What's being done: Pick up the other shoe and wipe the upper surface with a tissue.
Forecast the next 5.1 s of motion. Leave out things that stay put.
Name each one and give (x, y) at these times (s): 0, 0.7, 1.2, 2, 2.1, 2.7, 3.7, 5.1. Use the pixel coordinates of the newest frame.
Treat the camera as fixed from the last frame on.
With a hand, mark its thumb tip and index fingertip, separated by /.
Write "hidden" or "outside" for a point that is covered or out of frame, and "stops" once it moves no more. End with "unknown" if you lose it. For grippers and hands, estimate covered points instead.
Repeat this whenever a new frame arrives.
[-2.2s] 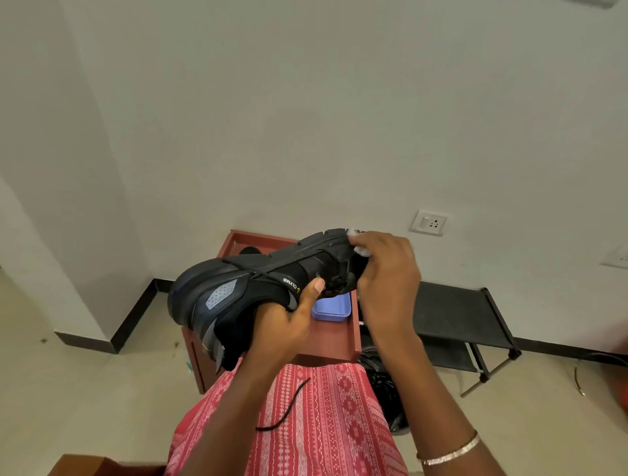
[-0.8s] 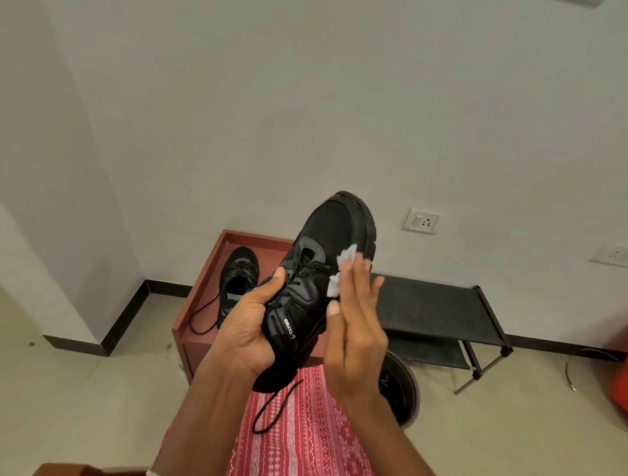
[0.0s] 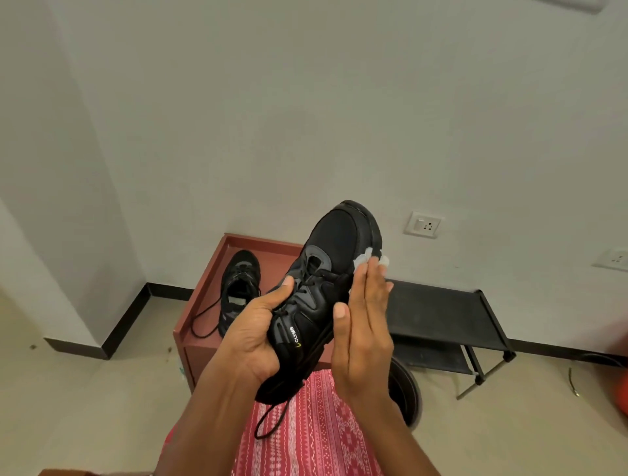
black sneaker: (316, 294) (314, 303) (295, 305) (276, 297) (277, 298) (275, 298) (275, 296) (265, 311)
white tissue: (366, 260) (363, 240) (345, 262) (370, 253) (373, 255) (364, 259) (375, 255) (293, 273)
left hand: (301, 280)/(326, 289) (315, 290)/(337, 301) (326, 311)/(332, 306) (321, 304)/(313, 289) (324, 305)/(319, 301) (320, 307)/(314, 304) (316, 306)/(309, 310) (293, 300)/(308, 273)
right hand: (344, 302)/(363, 265) (349, 278)/(366, 243) (310, 273)/(308, 268) (377, 271)/(376, 251) (374, 271)/(374, 251) (365, 275)/(363, 255) (387, 274)/(381, 254) (304, 280)/(280, 278)

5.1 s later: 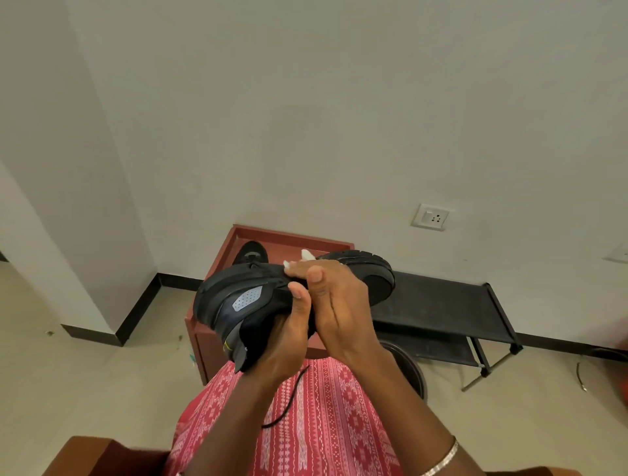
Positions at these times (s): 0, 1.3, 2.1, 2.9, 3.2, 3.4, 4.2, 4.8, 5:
black sneaker: (278, 292) (294, 281) (291, 281) (273, 291) (282, 287) (282, 285) (290, 286) stops
white tissue: (304, 257) (338, 245) (311, 251) (285, 275) (314, 268) (313, 266) (269, 259) (269, 265) (310, 272)
left hand: (305, 281)/(319, 258) (278, 262)/(325, 254) (279, 265)/(325, 253) (312, 276)/(331, 262) (305, 274)/(328, 261) (310, 275)/(329, 258) (326, 284)/(340, 268) (323, 288)/(326, 263) (312, 283)/(329, 270)
right hand: (315, 263)/(291, 263) (339, 278)/(335, 247) (327, 262)/(314, 248) (301, 272)/(280, 269) (322, 263)/(308, 260) (318, 263)/(310, 256) (280, 259)/(283, 248) (279, 265)/(275, 258) (319, 274)/(310, 267)

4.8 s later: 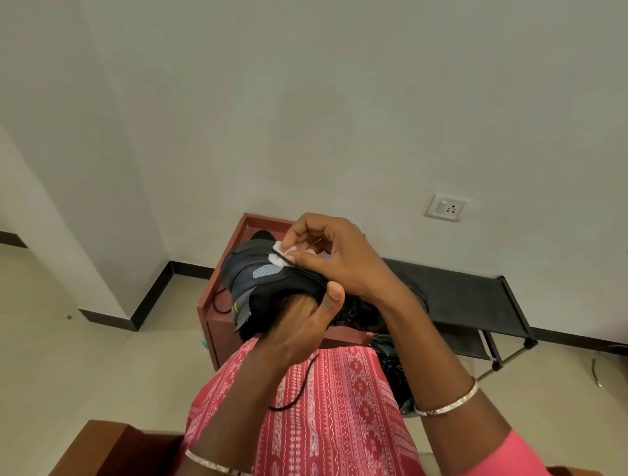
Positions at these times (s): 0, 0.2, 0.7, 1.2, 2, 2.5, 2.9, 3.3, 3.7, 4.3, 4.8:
black sneaker: (302, 279) (306, 281) (304, 283) (301, 286) (271, 291) (285, 283) (310, 292) (315, 276) (339, 258) (345, 206) (322, 231)
white tissue: (282, 255) (323, 263) (307, 260) (293, 262) (283, 275) (304, 263) (313, 265) (336, 264) (347, 298) (381, 229) (368, 235)
left hand: (338, 281)/(339, 254) (327, 275)/(343, 261) (337, 277)/(348, 263) (334, 277)/(346, 255) (315, 270)/(342, 254) (305, 269)/(345, 262) (293, 258)/(342, 257) (297, 245)/(349, 262) (323, 246)/(346, 250) (349, 280)/(347, 267) (324, 221)/(315, 243)
right hand: (291, 256)/(288, 249) (332, 265)/(323, 258) (321, 260)/(306, 261) (312, 264)/(296, 263) (307, 283)/(289, 275) (329, 281)/(314, 264) (340, 285)/(323, 265) (363, 291)/(342, 269) (345, 309)/(337, 304) (383, 231)/(381, 223) (370, 238)/(375, 220)

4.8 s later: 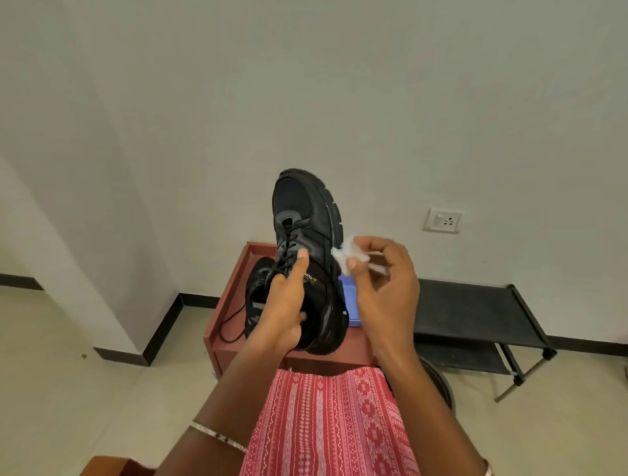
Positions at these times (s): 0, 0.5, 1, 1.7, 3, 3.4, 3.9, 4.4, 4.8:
black sneaker: (312, 255) (315, 240) (310, 240) (281, 232) (278, 240) (263, 241) (270, 246) (273, 245) (283, 260)
white tissue: (351, 256) (310, 270) (326, 268) (305, 291) (321, 274) (321, 303) (321, 293) (318, 274) (346, 284)
left hand: (311, 246)/(308, 267) (302, 247)/(340, 250) (319, 253)/(345, 259) (291, 233)/(302, 243) (299, 237)/(301, 242) (278, 236)/(276, 240) (282, 240)/(295, 249) (291, 235)/(299, 242) (286, 235)/(314, 243)
right hand: (354, 259)/(357, 242) (317, 263)/(303, 258) (336, 265)/(321, 255) (320, 304)/(309, 284) (332, 280)/(324, 265) (337, 314)/(330, 298) (339, 299)/(330, 286) (334, 277)/(325, 262) (363, 296)/(356, 275)

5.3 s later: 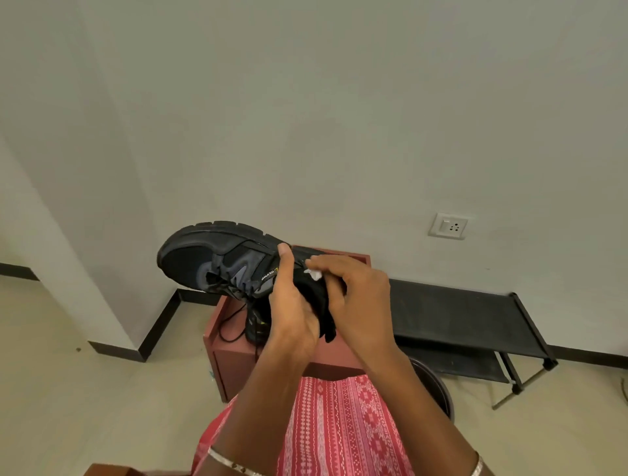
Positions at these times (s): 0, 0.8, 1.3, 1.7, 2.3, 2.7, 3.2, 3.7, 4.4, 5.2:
black sneaker: (257, 270) (261, 270) (253, 275) (257, 270) (252, 274) (251, 277) (249, 273) (252, 276) (255, 276) (261, 289)
white tissue: (313, 273) (308, 282) (307, 296) (313, 280) (309, 291) (318, 289) (330, 290) (343, 296) (346, 286) (337, 280)
left hand: (287, 246)/(328, 258) (285, 250)/(318, 266) (296, 257)/(308, 270) (306, 262)/(321, 275) (298, 259)/(317, 287) (295, 259)/(312, 275) (293, 259)/(305, 267) (290, 261)/(299, 268) (291, 255)/(294, 266) (294, 259)/(315, 268)
right hand: (327, 271)/(310, 258) (326, 289)/(307, 272) (324, 294)/(306, 284) (322, 273)/(309, 267) (328, 299)/(312, 282) (337, 300)/(326, 281) (345, 297)/(336, 283) (363, 301)/(350, 288) (360, 291)/(352, 284) (356, 317)/(345, 283)

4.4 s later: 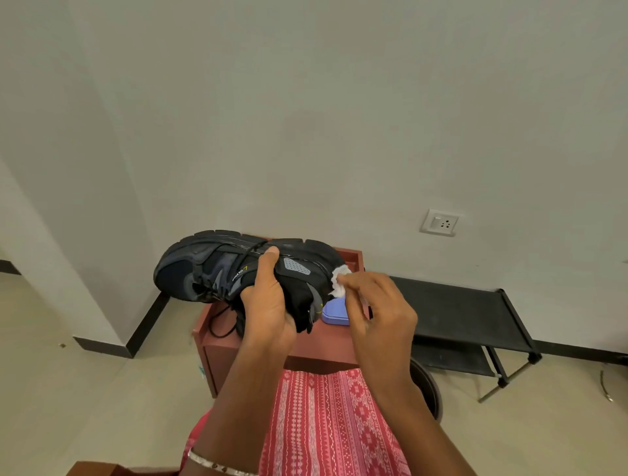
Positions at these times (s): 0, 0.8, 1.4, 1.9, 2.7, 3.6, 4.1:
black sneaker: (247, 270) (253, 283) (267, 289) (257, 283) (256, 288) stops
white tissue: (339, 281) (330, 275) (295, 276) (317, 282) (295, 270) (317, 275) (318, 281)
left hand: (283, 249)/(287, 260) (286, 253)/(308, 263) (289, 260)/(330, 271) (272, 253)/(325, 269) (273, 248)/(331, 264) (272, 246)/(318, 255) (271, 245)/(321, 257)
right hand: (353, 285)/(345, 279) (349, 311)/(338, 277) (309, 295)/(293, 272) (335, 306)/(318, 285) (301, 302)/(295, 272) (322, 309)/(318, 275) (323, 321)/(325, 277)

